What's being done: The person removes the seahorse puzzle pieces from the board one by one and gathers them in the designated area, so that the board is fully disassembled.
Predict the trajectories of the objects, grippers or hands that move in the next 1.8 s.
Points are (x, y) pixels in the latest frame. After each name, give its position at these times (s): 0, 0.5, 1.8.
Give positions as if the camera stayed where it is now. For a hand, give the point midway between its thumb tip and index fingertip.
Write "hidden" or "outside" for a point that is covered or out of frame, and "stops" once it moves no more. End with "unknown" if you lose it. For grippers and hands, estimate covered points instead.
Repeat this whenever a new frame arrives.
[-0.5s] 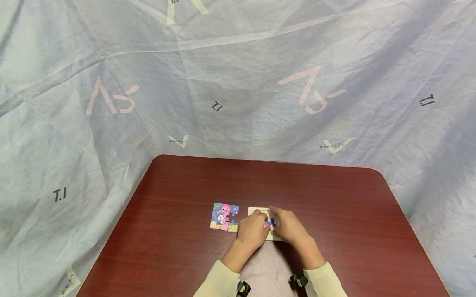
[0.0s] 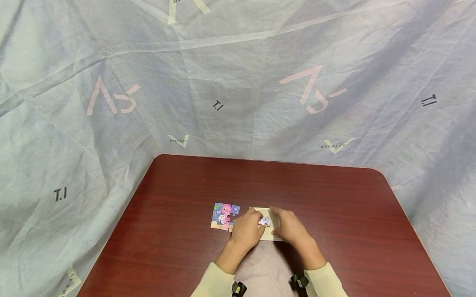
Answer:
small blue puzzle piece: (265, 221) (256, 219) (234, 214)
left hand: (265, 223) (257, 220) (235, 215)

